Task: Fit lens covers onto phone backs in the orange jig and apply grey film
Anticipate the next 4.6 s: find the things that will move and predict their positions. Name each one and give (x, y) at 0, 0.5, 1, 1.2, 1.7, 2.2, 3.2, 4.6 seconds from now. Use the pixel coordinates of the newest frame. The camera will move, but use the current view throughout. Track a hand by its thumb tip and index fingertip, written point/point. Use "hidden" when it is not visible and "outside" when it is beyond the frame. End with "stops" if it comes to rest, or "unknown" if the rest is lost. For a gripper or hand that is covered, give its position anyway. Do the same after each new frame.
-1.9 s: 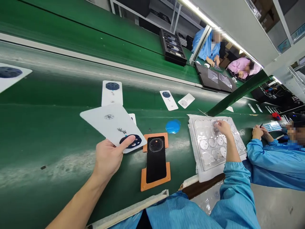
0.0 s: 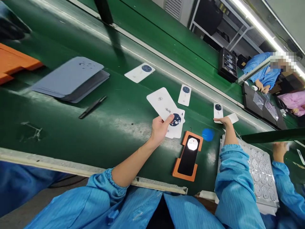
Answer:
white phone back with grey inner side: (165, 107) (154, 106) (181, 126) (181, 130) (186, 135) (186, 136) (192, 156) (192, 156)
white phone back with grey inner side: (193, 119) (176, 125) (172, 126) stops
left hand: (174, 116)/(173, 118) (169, 113)/(167, 113) (184, 129)/(188, 132) (185, 133)/(189, 130) (191, 142)/(193, 130) (191, 143)/(194, 130) (187, 153)/(196, 150) (184, 158)/(194, 145)

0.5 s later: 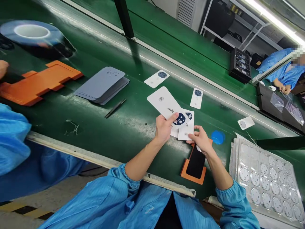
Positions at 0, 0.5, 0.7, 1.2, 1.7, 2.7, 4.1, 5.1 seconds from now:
white phone back with grey inner side: (166, 107) (191, 127) (191, 130) (196, 136) (196, 138) (201, 158) (201, 158) (249, 123)
white phone back with grey inner side: (196, 98) (196, 98) (196, 98) (196, 98) (196, 98) (196, 98) (196, 98) (220, 110)
left hand: (180, 113)/(177, 114) (194, 129)/(197, 133) (194, 133)/(198, 131) (201, 143)/(203, 131) (200, 144)/(203, 132) (196, 154)/(205, 152) (193, 159)/(204, 147) (204, 137)/(201, 136)
right hand: (188, 134)/(193, 129) (199, 134)/(198, 135) (201, 135)/(199, 136) (203, 134)/(200, 134) (204, 134)/(200, 135) (211, 160)/(205, 151) (207, 165)/(202, 155) (215, 118)/(224, 115)

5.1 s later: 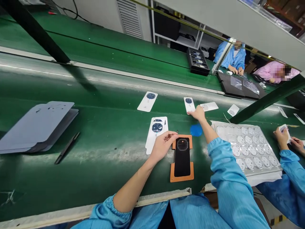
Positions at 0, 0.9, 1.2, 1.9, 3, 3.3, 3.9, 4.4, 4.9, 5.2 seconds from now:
white phone back with grey inner side: (190, 105) (167, 129) (161, 127) (159, 126) (170, 135) (171, 137) (170, 130) (181, 151) (184, 155) (183, 157)
round white lens cover: (236, 151) (229, 151) (227, 151) hidden (177, 144) (177, 144) (177, 144) hidden hidden hidden
left hand: (177, 136)/(177, 136) (172, 137)/(169, 139) (169, 134)/(165, 132) (156, 126)/(164, 126) (172, 137)/(179, 133) (172, 138)/(178, 133) (167, 132)/(173, 129) (176, 150)/(183, 142) (177, 153)/(183, 149) (175, 155)/(180, 149)
right hand: (188, 114)/(195, 109) (226, 150)/(227, 146) (228, 153)/(229, 149) unknown

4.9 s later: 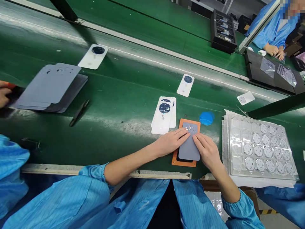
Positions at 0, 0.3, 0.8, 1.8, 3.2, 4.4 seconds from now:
white phone back with grey inner side: (189, 142) (188, 142) (188, 142) (210, 141) (234, 95) (234, 95)
white phone back with grey inner side: (185, 85) (185, 85) (185, 85) (185, 85) (201, 89) (167, 107)
left hand: (182, 139)/(189, 135) (180, 140)/(186, 135) (180, 144)/(186, 135) (201, 144)/(204, 139) (185, 125)/(186, 125) (175, 116)/(172, 114)
right hand: (198, 143)/(192, 136) (197, 141)/(190, 132) (194, 142)/(189, 130) (217, 140)/(208, 136) (206, 89)/(211, 93) (249, 152)/(251, 147)

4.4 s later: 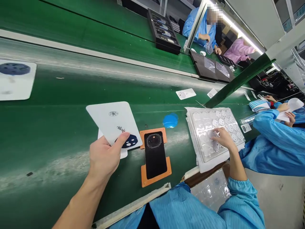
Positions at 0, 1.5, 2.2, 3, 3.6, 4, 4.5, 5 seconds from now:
white phone back with grey inner side: (115, 124) (122, 139) (127, 139) (131, 138) (147, 160) (155, 154) (155, 153) (155, 155)
round white lens cover: (213, 135) (147, 143) (147, 143) (147, 143) hidden hidden hidden hidden
left hand: (128, 132)/(125, 130) (134, 139)/(143, 134) (139, 143)/(144, 129) (135, 138)/(142, 130) (145, 159)/(154, 146) (147, 155)/(157, 145) (147, 161)/(153, 147) (145, 168)/(154, 152)
right hand: (214, 137)/(214, 132) (146, 133)/(144, 134) (145, 132)/(142, 133) (155, 129)/(154, 131) (173, 144)/(167, 139) (169, 150)/(159, 146) (164, 150)/(154, 140) (169, 159)/(157, 150)

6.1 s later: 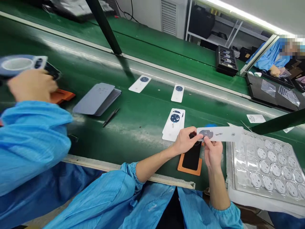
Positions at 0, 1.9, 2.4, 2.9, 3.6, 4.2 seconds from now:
white phone back with grey inner side: (220, 134) (232, 113) stops
white phone back with grey inner side: (178, 93) hidden hidden hidden (170, 114) (177, 118)
round white lens cover: (261, 153) (234, 204) (231, 221) (214, 188) (193, 139) (195, 139)
right hand: (207, 135)/(210, 131) (236, 205)/(234, 197) (230, 222)/(229, 221) (214, 194)/(212, 187) (197, 138)/(196, 134) (199, 139)/(196, 138)

